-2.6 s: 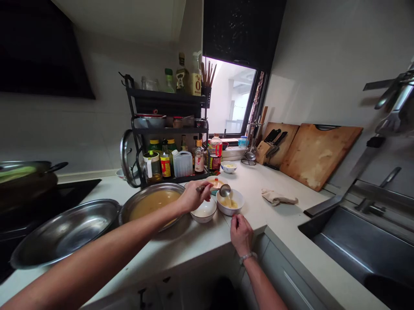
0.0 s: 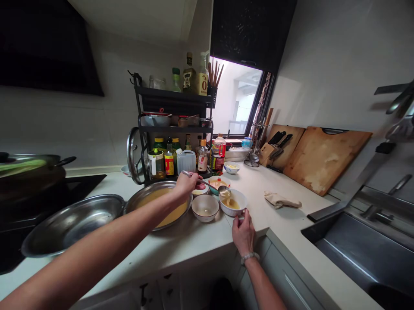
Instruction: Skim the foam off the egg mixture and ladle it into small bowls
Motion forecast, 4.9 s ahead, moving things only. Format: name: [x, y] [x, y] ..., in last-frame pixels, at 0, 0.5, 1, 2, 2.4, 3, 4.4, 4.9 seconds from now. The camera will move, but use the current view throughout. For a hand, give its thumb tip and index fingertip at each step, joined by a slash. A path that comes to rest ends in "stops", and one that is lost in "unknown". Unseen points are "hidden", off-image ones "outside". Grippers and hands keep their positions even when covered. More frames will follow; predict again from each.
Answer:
small metal ladle: [210, 185] [206, 182] [148, 199] [172, 187] [180, 182] [217, 190] hidden hidden
left hand: [200, 176]/[203, 178] [197, 180]/[201, 182] [141, 195]/[144, 199] unknown

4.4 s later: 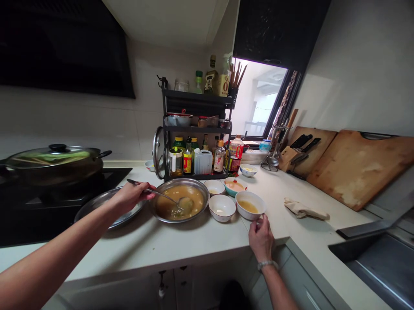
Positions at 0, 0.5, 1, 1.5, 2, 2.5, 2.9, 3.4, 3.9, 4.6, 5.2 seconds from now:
small metal ladle: hidden hidden [196, 182] [235, 188] [204, 177] [157, 200] [160, 197] [178, 184] [223, 182] [199, 179] [162, 193]

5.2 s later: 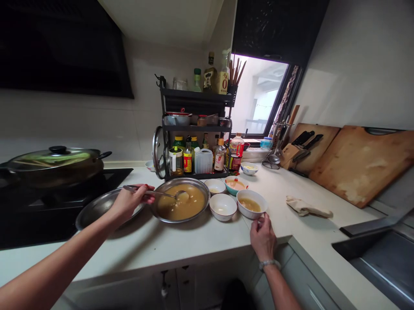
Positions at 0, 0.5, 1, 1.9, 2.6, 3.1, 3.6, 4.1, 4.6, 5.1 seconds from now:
small metal ladle: [162, 194] hidden hidden [222, 178] [170, 192] [192, 191] [215, 189] [237, 188] [196, 178] [165, 196]

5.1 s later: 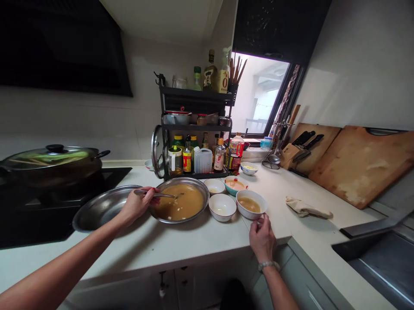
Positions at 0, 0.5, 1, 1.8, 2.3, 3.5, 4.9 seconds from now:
small metal ladle: [163, 195] [167, 189] [161, 188] [169, 192] [167, 191] [168, 193] [199, 180]
left hand: [156, 189]/[159, 193] [157, 182]/[160, 185] [155, 184]/[157, 188] [160, 183]/[163, 187] [163, 185]/[165, 188] [161, 186]/[164, 189] [186, 169]/[190, 171]

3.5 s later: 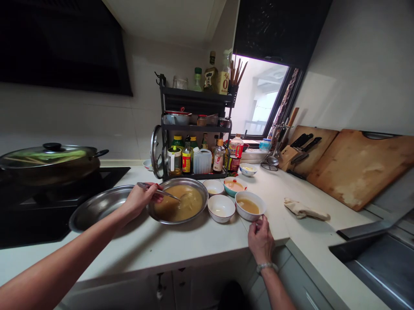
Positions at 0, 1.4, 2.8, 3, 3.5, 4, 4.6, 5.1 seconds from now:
small metal ladle: [168, 194] [199, 181] [165, 195] [165, 196] [166, 190] [195, 189] [230, 187] [211, 175]
left hand: [160, 186]/[164, 189] [186, 170]/[189, 172] [160, 190]/[161, 194] [160, 189]/[162, 193] [153, 183]/[156, 184] unknown

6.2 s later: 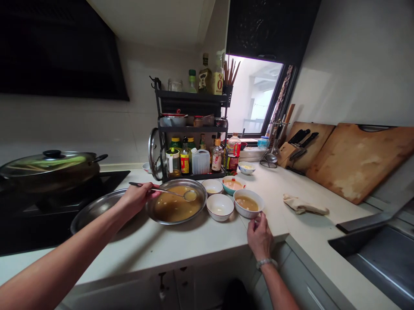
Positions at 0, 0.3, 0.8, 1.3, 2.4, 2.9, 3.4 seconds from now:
small metal ladle: [169, 192] [177, 187] [218, 182] [229, 184] [172, 195] [171, 190] [196, 184]
left hand: [154, 186]/[156, 186] [162, 179]/[165, 178] [204, 172]/[208, 173] [223, 182]/[225, 185] [156, 185]/[159, 187] [155, 183]/[159, 184] [178, 173]/[180, 176]

